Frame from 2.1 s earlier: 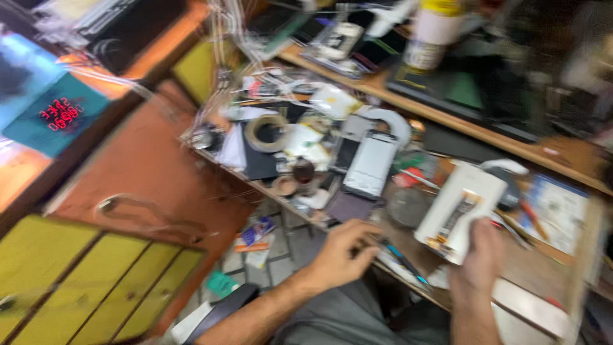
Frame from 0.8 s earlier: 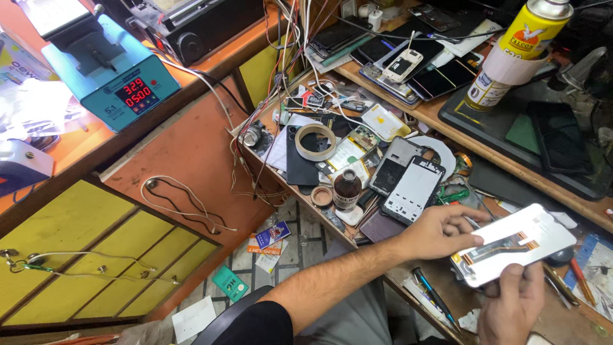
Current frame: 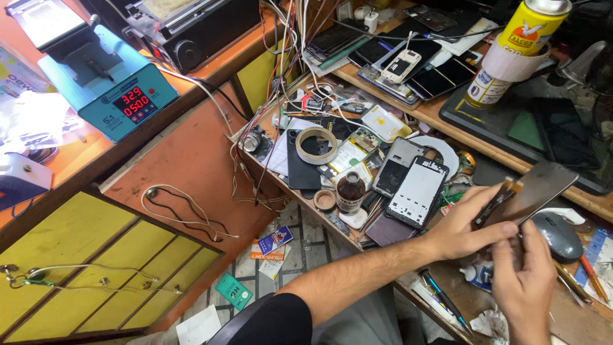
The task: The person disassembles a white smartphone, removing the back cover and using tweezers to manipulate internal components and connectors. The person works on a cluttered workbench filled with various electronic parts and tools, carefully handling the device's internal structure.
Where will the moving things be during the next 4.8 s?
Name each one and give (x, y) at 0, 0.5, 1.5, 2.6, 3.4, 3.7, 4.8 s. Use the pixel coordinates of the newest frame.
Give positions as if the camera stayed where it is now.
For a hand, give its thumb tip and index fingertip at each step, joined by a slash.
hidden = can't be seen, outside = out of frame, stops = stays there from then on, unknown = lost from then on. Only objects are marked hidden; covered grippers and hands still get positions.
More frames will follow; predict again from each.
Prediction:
phone display panel with flex cable: (525, 199) (498, 210) (496, 213) (529, 229) (520, 224) (524, 224) (500, 216)
left hand: (511, 230)/(501, 189) (480, 206)/(501, 221) (471, 191)/(520, 216) (507, 229)/(508, 199) (502, 224)/(503, 194) (504, 224)/(509, 193) (504, 224)/(512, 223)
right hand: (499, 239)/(515, 217) (509, 237)/(518, 227) (493, 251)/(525, 232) (502, 254)/(550, 234) (523, 258)/(542, 229) (525, 258)/(541, 230) (484, 271)/(497, 236)

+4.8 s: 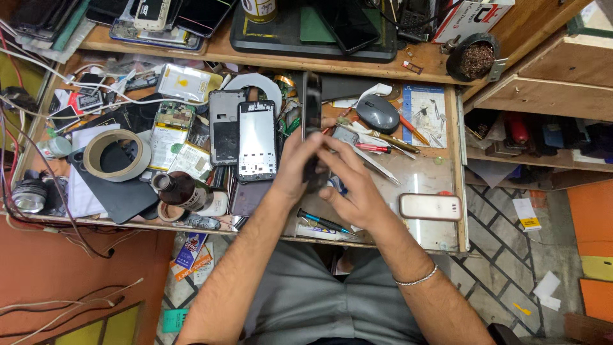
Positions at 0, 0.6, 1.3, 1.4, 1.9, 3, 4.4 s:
phone display panel with flex cable: (312, 127) (296, 123) (301, 121) (302, 121) (302, 123) (250, 116) (242, 153)
metal tweezers: (374, 164) (335, 141) hidden hidden hidden (327, 126) (315, 162)
left hand: (319, 132)/(333, 121) (261, 113)/(323, 103) (271, 116)/(323, 101) (272, 116)/(324, 102) (269, 122)/(326, 110) (272, 140)/(222, 92) (200, 214)/(133, 208)
right hand: (320, 192)/(317, 150) (368, 149)/(355, 138) (357, 153)/(346, 143) (352, 156)/(346, 144) (345, 159)/(344, 146) (323, 178)/(329, 144) (318, 183)/(318, 158)

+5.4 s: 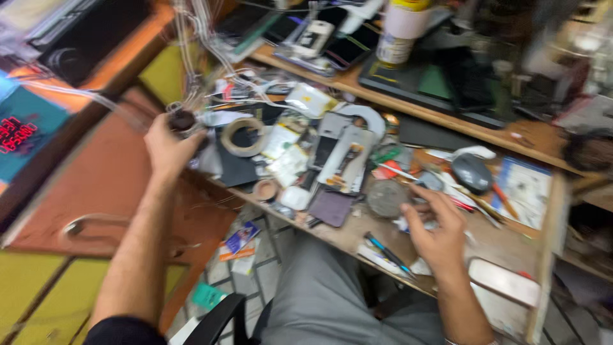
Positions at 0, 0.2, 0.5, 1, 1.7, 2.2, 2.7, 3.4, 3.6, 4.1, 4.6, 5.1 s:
phone display panel with flex cable: (347, 160) (347, 160) (347, 160) (347, 160) (360, 149) (349, 60) (365, 46) (364, 52) stops
small brown bottle: (183, 122) (185, 122) (188, 120) (205, 121) stops
grey phone frame with black patch: (327, 140) (327, 140) (327, 140) (327, 140) (327, 140) (327, 140) (327, 140) (342, 133) (341, 134) (394, 167) (447, 216) (447, 229)
metal tweezers: (434, 179) (439, 177) (477, 190) (444, 199) (447, 201) (454, 208) (451, 200) (449, 201) (460, 205) (464, 213) (544, 229) (492, 224)
left hand: (199, 132)/(179, 121) (204, 129)/(184, 120) (202, 130)/(179, 119) (349, 176)/(339, 152) (363, 175)/(337, 128) (352, 85)/(331, 49) (367, 67)/(350, 50) (344, 137)/(325, 119) (342, 129)/(332, 110) (382, 151)/(374, 121) (448, 187)/(453, 174) (448, 204)/(457, 187)
right hand: (404, 205)/(412, 185) (441, 203)/(448, 191) (492, 197)/(504, 186) (443, 208)/(450, 196) (449, 213)/(457, 203) (451, 218)/(460, 206) (449, 216)/(456, 203) (453, 215)/(459, 204) (484, 214)/(489, 207) (471, 231)/(477, 223) (495, 208)/(519, 195) (449, 199)/(456, 192)

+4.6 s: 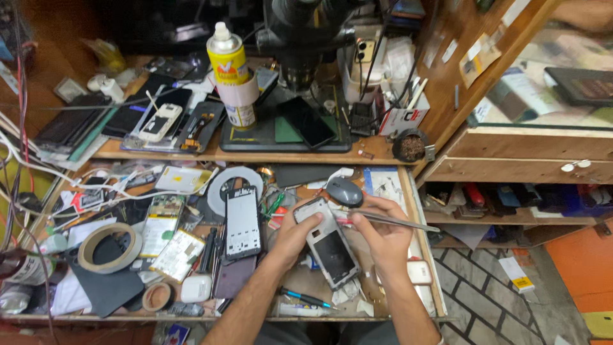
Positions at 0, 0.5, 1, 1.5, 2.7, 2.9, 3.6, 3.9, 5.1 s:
grey phone frame with black patch: (328, 243) (331, 252) (329, 251) (326, 249) (276, 226) (271, 224) (267, 221) (263, 220) (281, 228)
metal tweezers: (393, 221) (358, 233) (354, 233) (352, 226) (354, 239) stops
white toothbrush: (333, 210) (333, 210) (333, 210) (333, 210) (333, 210) (338, 209) (317, 257) (317, 253) (272, 223)
left hand: (321, 215)/(323, 201) (330, 228)/(331, 210) (327, 230)/(331, 209) (328, 226)/(331, 210) (225, 199)/(285, 187) (223, 200)/(280, 188) (231, 195)/(275, 189) (230, 197)/(268, 188) (245, 205)/(294, 193)
right hand: (357, 219)/(368, 201) (324, 228)/(325, 219) (320, 226)/(322, 218) (328, 221)/(329, 212) (357, 218)/(360, 210) (356, 217)/(364, 208) (360, 277)/(342, 255) (355, 283)/(333, 262) (311, 249)/(294, 227)

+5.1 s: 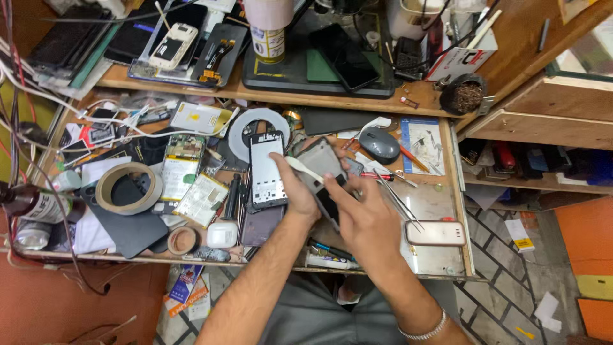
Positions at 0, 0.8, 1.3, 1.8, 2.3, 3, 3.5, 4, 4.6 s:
grey phone frame with black patch: (326, 182) (307, 174) (327, 191) (348, 214) stops
metal tweezers: (399, 202) (399, 202) (404, 192) (409, 184) (395, 190) (392, 191) (391, 192) stops
white toothbrush: (312, 175) (406, 170) (373, 164) stops
left hand: (269, 152)/(326, 142) (251, 144)/(296, 133) (306, 148)/(325, 141) (345, 179)/(358, 164) (343, 178)/(358, 163) (343, 174)/(355, 166) stops
right hand: (344, 205)/(329, 181) (422, 193)/(422, 179) (402, 194)/(411, 189) (375, 178)/(382, 165) (358, 180)/(364, 170) (354, 179)/(360, 173) stops

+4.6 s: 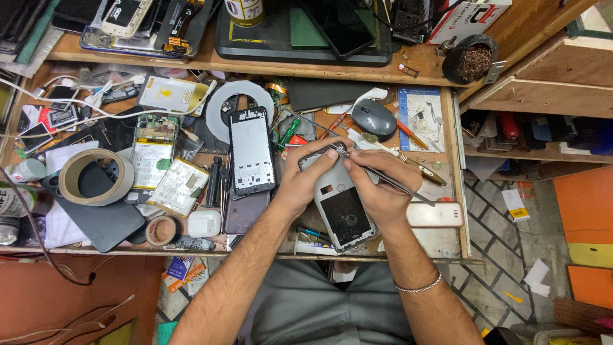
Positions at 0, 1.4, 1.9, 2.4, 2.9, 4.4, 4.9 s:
grey phone frame with black patch: (337, 197) (341, 198) (342, 200) (338, 165) (356, 171) hidden hidden
metal tweezers: (389, 180) (386, 165) (392, 156) (403, 170) (407, 159) hidden hidden
left hand: (335, 155)/(349, 147) (347, 176)/(353, 152) (347, 174)/(355, 153) (323, 142)/(328, 117) (351, 171)/(356, 159) unknown
right hand: (347, 162)/(355, 155) (349, 160)/(366, 165) (351, 159)/(375, 169) (373, 153)/(384, 151) (395, 145)/(416, 143) unknown

